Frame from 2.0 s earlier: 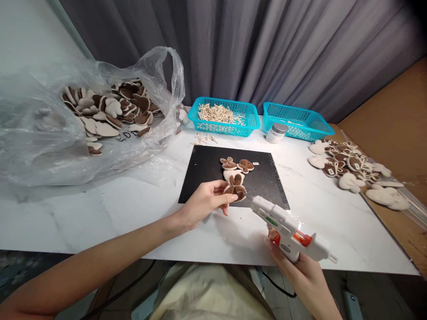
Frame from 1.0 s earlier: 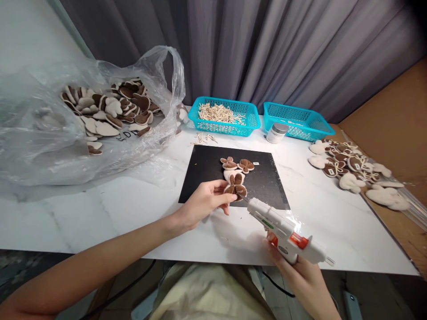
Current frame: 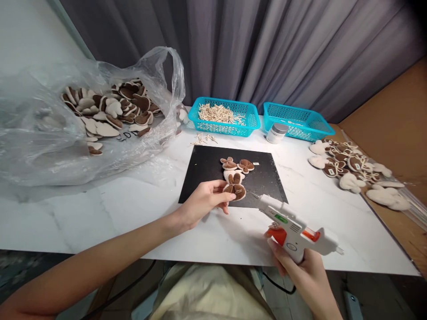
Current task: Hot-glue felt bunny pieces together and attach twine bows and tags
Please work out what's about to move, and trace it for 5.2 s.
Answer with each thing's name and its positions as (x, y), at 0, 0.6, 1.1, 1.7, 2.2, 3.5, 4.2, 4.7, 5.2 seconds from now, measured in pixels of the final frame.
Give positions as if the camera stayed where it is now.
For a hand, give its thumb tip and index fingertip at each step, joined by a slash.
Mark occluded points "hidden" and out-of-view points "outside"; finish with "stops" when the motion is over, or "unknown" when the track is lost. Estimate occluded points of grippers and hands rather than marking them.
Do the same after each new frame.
white hot glue gun: (294, 228) (290, 224) (288, 224) (289, 223) (289, 223) (304, 213) (314, 196) (317, 199) (317, 199)
right hand: (271, 242)/(273, 256) (269, 239)/(284, 271) (269, 240)/(271, 249) (267, 242)/(279, 260) (268, 240)/(282, 261) (300, 231)/(310, 256) (309, 207)/(326, 217) (233, 211)/(234, 218) (292, 185)/(290, 187)

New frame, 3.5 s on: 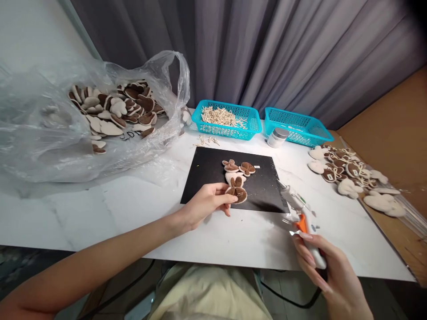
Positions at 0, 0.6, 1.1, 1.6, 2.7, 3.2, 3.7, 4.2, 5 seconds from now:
white hot glue gun: (304, 216) (314, 200) (317, 202) stops
small white tag: (257, 166) (257, 166) (257, 166) (257, 166) (262, 172) (244, 195) (239, 198) (241, 198) (243, 200)
right hand: (300, 233)/(310, 258) (309, 211)/(326, 221) (236, 212)/(236, 219) (293, 188)/(291, 190) (266, 174)/(262, 174) (248, 197)/(250, 199) (243, 200)/(249, 201) (250, 193)/(256, 194) (245, 201)/(249, 193)

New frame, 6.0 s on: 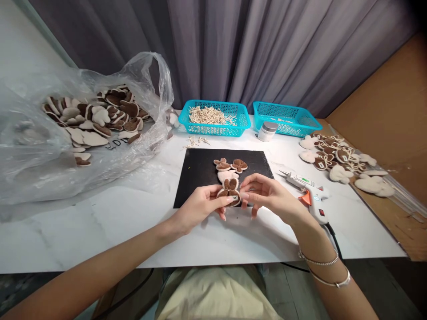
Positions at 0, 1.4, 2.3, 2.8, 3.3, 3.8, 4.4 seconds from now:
brown and cream felt bunny: (230, 194) (245, 240) (241, 220) (231, 203) (232, 204) (233, 203) (233, 197)
small white tag: (234, 198) (250, 251) (246, 228) (243, 221) (240, 214) (237, 208) (236, 200)
twine bow: hidden (202, 199) (215, 180) (231, 203) (232, 202) (234, 199) (231, 193)
left hand: (236, 198)/(238, 198) (248, 256)/(248, 245) (246, 231)/(243, 226) (240, 210)/(238, 209) (243, 211)/(239, 211) (238, 199)/(235, 209) (233, 193)/(233, 204)
right hand: (242, 197)/(243, 191) (214, 186)/(206, 190) (222, 180)/(223, 181) (240, 203)/(240, 205) (242, 198)/(238, 204) (240, 198)/(240, 200) (238, 191)/(242, 190)

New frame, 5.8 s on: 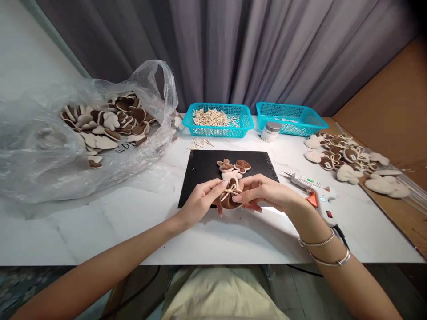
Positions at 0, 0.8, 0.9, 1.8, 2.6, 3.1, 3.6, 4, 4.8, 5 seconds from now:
white hot glue gun: (318, 193) (318, 193) (318, 193) (318, 193) (318, 193) (314, 190) (317, 189) (300, 191) (285, 190) (299, 203)
brown and cream felt bunny: (231, 195) (232, 205) (232, 206) (228, 195) (373, 151) hidden hidden hidden hidden hidden
brown and cream felt bunny: (230, 175) (230, 175) (230, 175) (230, 175) (230, 175) (229, 173) (231, 176) (239, 214) (243, 215) (237, 202)
small white tag: hidden (237, 209) (237, 210) hidden (370, 152) hidden hidden hidden hidden hidden
twine bow: (230, 191) (227, 202) (228, 203) (227, 194) (379, 145) hidden hidden hidden hidden hidden
left hand: (229, 184)/(230, 197) (230, 191)/(228, 205) (231, 191)/(229, 207) (236, 202)/(235, 197) (223, 181)/(223, 182) (228, 179)/(230, 177) (229, 178)/(230, 181) (243, 216)/(240, 212) (245, 214)/(245, 219) (239, 206)/(240, 207)
right hand: (235, 201)/(242, 201) (233, 200)/(238, 202) (235, 202)/(238, 204) (231, 193)/(238, 198) (373, 149)/(379, 154) (311, 201)/(320, 208) (309, 206)/(319, 210) (263, 208)/(262, 204) (254, 205)/(256, 206) (271, 217)/(268, 217)

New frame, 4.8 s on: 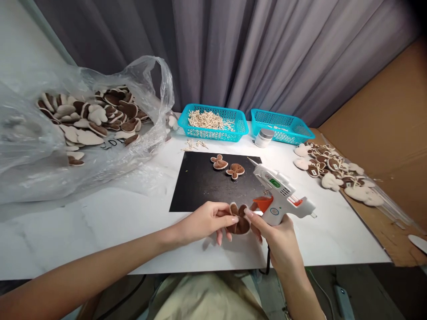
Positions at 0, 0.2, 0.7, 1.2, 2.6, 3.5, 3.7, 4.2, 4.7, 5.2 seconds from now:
white hot glue gun: (282, 196) (290, 209) (271, 229) (267, 226) (273, 226) (280, 222) (280, 220) (290, 231) (273, 237) (272, 236)
brown and cream felt bunny: (239, 220) (232, 207) (230, 204) (231, 205) (231, 204) (233, 203) (233, 203) (230, 198) stops
left hand: (241, 220)/(239, 225) (235, 211)/(235, 213) (234, 211)/(233, 207) (235, 211)/(232, 209) (235, 209)/(234, 208) (234, 209)/(234, 207) (234, 208)/(232, 208) (233, 204)/(234, 201) stops
right hand: (249, 211)/(251, 212) (266, 223)/(262, 223) (261, 252)/(262, 261) (259, 250)/(256, 247) (262, 248)/(263, 253) (268, 244)/(271, 256) (271, 241)/(273, 244) (273, 251)/(270, 255) (262, 257)/(258, 253) (261, 256)/(257, 251)

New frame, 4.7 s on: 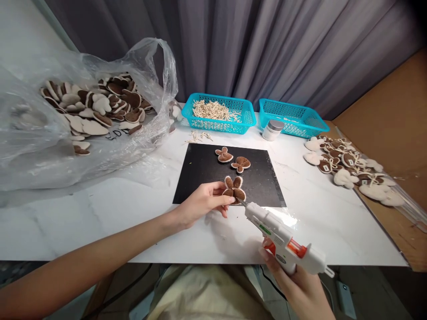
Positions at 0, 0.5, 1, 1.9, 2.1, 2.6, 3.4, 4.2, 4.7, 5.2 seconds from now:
right hand: (266, 253)/(261, 248) (265, 252)/(260, 246) (266, 252)/(262, 243) (265, 253)/(261, 244) (265, 252)/(262, 242) (264, 253)/(261, 244) (267, 250)/(263, 244) (269, 247)/(263, 238) stops

